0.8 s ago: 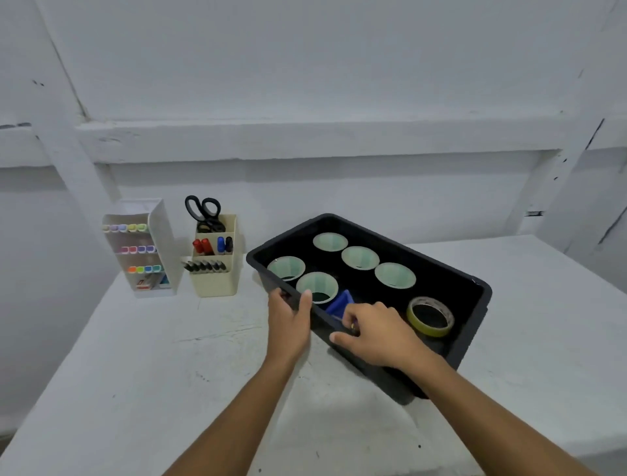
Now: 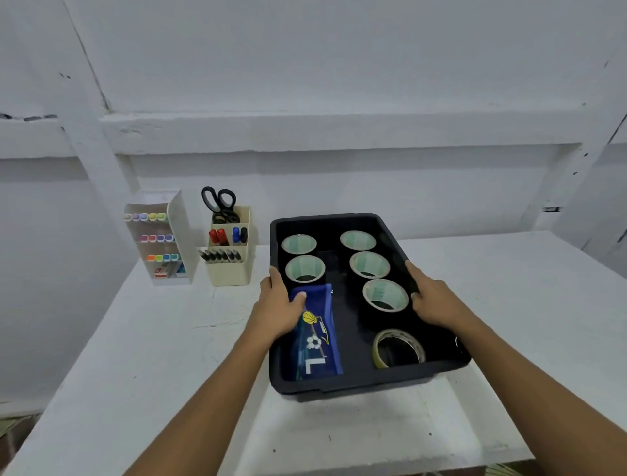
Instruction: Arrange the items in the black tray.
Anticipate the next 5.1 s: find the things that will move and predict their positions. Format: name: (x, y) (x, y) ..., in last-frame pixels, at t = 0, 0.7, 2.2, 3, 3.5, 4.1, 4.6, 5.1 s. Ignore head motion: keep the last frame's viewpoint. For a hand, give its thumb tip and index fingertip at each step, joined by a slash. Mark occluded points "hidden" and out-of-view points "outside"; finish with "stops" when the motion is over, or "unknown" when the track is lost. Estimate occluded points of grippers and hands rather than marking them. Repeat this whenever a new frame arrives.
black plastic tray: (353, 299) (346, 284) stops
left hand: (302, 290)/(271, 265) (282, 281)/(273, 253) stops
right hand: (415, 293)/(408, 257) (408, 283)/(402, 249) (334, 280)/(331, 273) (328, 278)/(324, 246) (302, 333)/(313, 318) (339, 271)/(347, 265) (315, 251)/(319, 232) (331, 258)/(326, 238)

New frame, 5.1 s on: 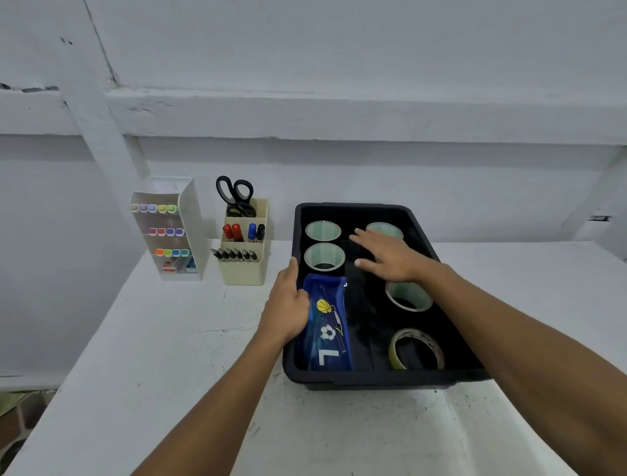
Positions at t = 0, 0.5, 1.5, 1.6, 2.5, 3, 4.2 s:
left hand: (300, 285)/(291, 253) (308, 289)/(293, 256) (248, 339)/(247, 319) (230, 350)/(230, 336) (213, 284)/(211, 254) (215, 289)/(216, 257) (216, 292)/(213, 261)
right hand: (356, 264)/(350, 240) (379, 351)/(381, 346) (270, 356)/(306, 363) (266, 348)/(302, 357) (243, 297)/(270, 267) (245, 292)/(243, 268) (257, 258)/(258, 223)

